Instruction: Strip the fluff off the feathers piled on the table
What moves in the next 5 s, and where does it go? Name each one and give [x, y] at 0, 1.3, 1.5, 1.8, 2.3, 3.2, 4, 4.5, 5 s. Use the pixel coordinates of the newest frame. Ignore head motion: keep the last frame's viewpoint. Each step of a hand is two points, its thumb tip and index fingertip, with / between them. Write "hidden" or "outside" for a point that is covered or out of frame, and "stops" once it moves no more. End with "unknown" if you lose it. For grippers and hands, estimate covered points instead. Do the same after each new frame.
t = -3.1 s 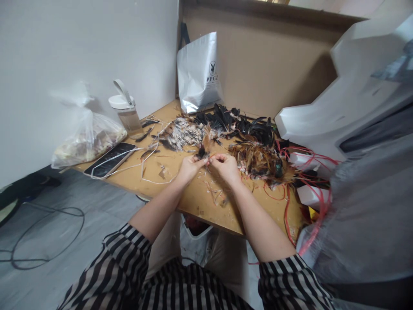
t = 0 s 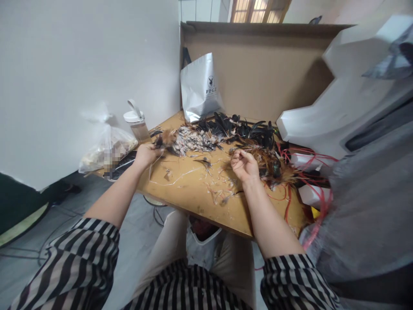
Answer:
brown feather tuft with dark fluff: [236, 153] [217, 159] [217, 159] [219, 157] [214, 154] [219, 158] [222, 167] [220, 164] [219, 174]
left hand: [165, 152]/[161, 151] [218, 168]/[220, 168] [219, 169]/[220, 170] [222, 171]/[219, 175] [219, 166]/[216, 169] [218, 171]/[216, 176] [213, 165]/[214, 167] [211, 164]/[213, 163] [222, 181]/[219, 184]
right hand: [241, 153]/[243, 152] [224, 159]/[225, 159] [223, 159]/[225, 159] [223, 159]/[224, 159] [214, 164]/[217, 166] [215, 164]/[217, 167] [223, 162]/[223, 164] [224, 158]/[223, 160] [215, 169]/[215, 171]

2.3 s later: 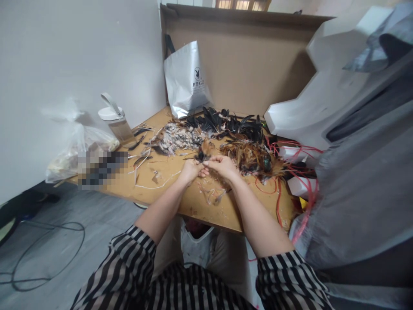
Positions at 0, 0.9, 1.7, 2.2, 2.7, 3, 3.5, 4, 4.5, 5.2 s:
brown feather tuft with dark fluff: [205, 152] [210, 156] [213, 165] [211, 162] [211, 173] [213, 174] [219, 175] [206, 152] [206, 164] [210, 149]
left hand: [210, 164]/[208, 167] [210, 169]/[208, 174] [204, 164]/[206, 165] [202, 163]/[204, 162] [214, 180]/[212, 184] [215, 181]/[212, 186] [217, 179]/[214, 186] [206, 159]/[206, 162] [207, 168]/[207, 174] [206, 160]/[207, 162]
right hand: [205, 163]/[208, 164] [206, 163]/[208, 165] [215, 160]/[215, 162] [215, 156]/[215, 157] [206, 168]/[206, 170] [210, 167]/[209, 169] [213, 168]/[212, 169] [210, 163]/[210, 165] [206, 167]/[207, 170] [210, 161]/[209, 161]

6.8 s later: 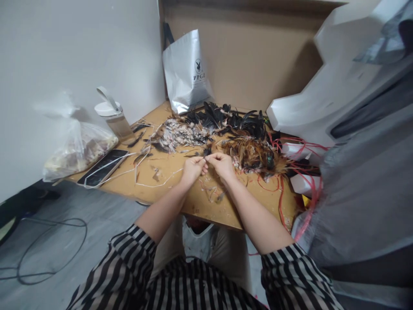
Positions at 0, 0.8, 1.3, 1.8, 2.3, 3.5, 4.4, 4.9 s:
brown feather tuft with dark fluff: [209, 150] [208, 155] [209, 154] [208, 154] [207, 155] [204, 160] stops
left hand: [207, 160]/[208, 166] [203, 160]/[203, 162] [197, 155]/[197, 151] [209, 162]/[210, 162] [208, 164]/[207, 163] [205, 171]/[203, 170] stops
right hand: [207, 157]/[207, 160] [209, 159]/[210, 159] [212, 158]/[212, 159] [210, 160]/[210, 162] [209, 162]/[207, 164] [206, 168]/[208, 171] [203, 162]/[203, 165] [207, 170]/[207, 173]

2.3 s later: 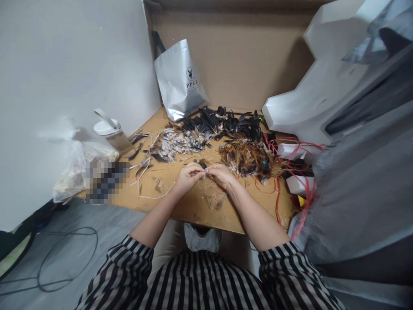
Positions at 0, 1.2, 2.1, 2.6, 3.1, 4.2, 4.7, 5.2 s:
left hand: [206, 174]/[205, 173] [203, 180]/[201, 178] [205, 180]/[203, 180] [205, 179]/[203, 180] [204, 178]/[203, 178] [203, 181]/[201, 178] [202, 183]/[201, 180] [199, 178]/[202, 177]
right hand: [206, 171]/[205, 173] [204, 177]/[206, 180] [201, 171]/[201, 174] [205, 179]/[206, 181] [205, 180]/[207, 182] [204, 179]/[199, 177] stops

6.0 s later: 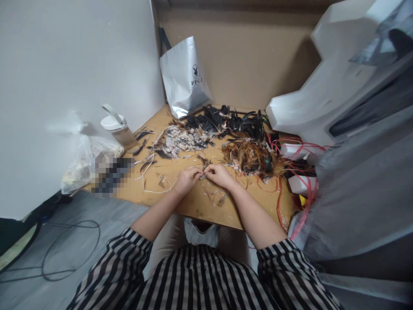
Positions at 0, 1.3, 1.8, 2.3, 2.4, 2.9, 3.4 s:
brown feather tuft with dark fluff: [205, 166] [205, 166] [205, 168] [205, 167] [205, 167] [205, 156] [208, 155]
left hand: [200, 174]/[203, 175] [201, 175]/[203, 175] [197, 176]/[199, 176] [200, 174]/[199, 174] [203, 172]/[202, 173] [207, 169]/[202, 166] [211, 166]/[206, 164]
right hand: [208, 174]/[204, 175] [208, 174]/[206, 174] [214, 171]/[212, 173] [212, 171]/[210, 171] [211, 170]/[209, 170] [210, 165]/[211, 164] [212, 163]/[213, 165]

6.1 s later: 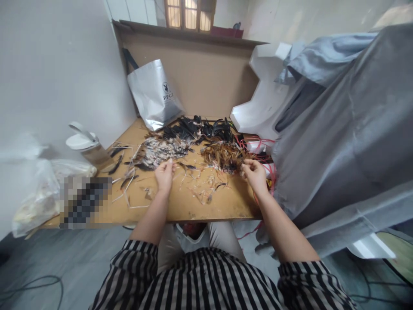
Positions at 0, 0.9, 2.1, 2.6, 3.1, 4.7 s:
brown feather tuft with dark fluff: hidden [186, 162] [147, 135] [148, 138] [150, 137] [184, 169]
left hand: [171, 161]/[174, 164] [179, 164]/[180, 172] unknown

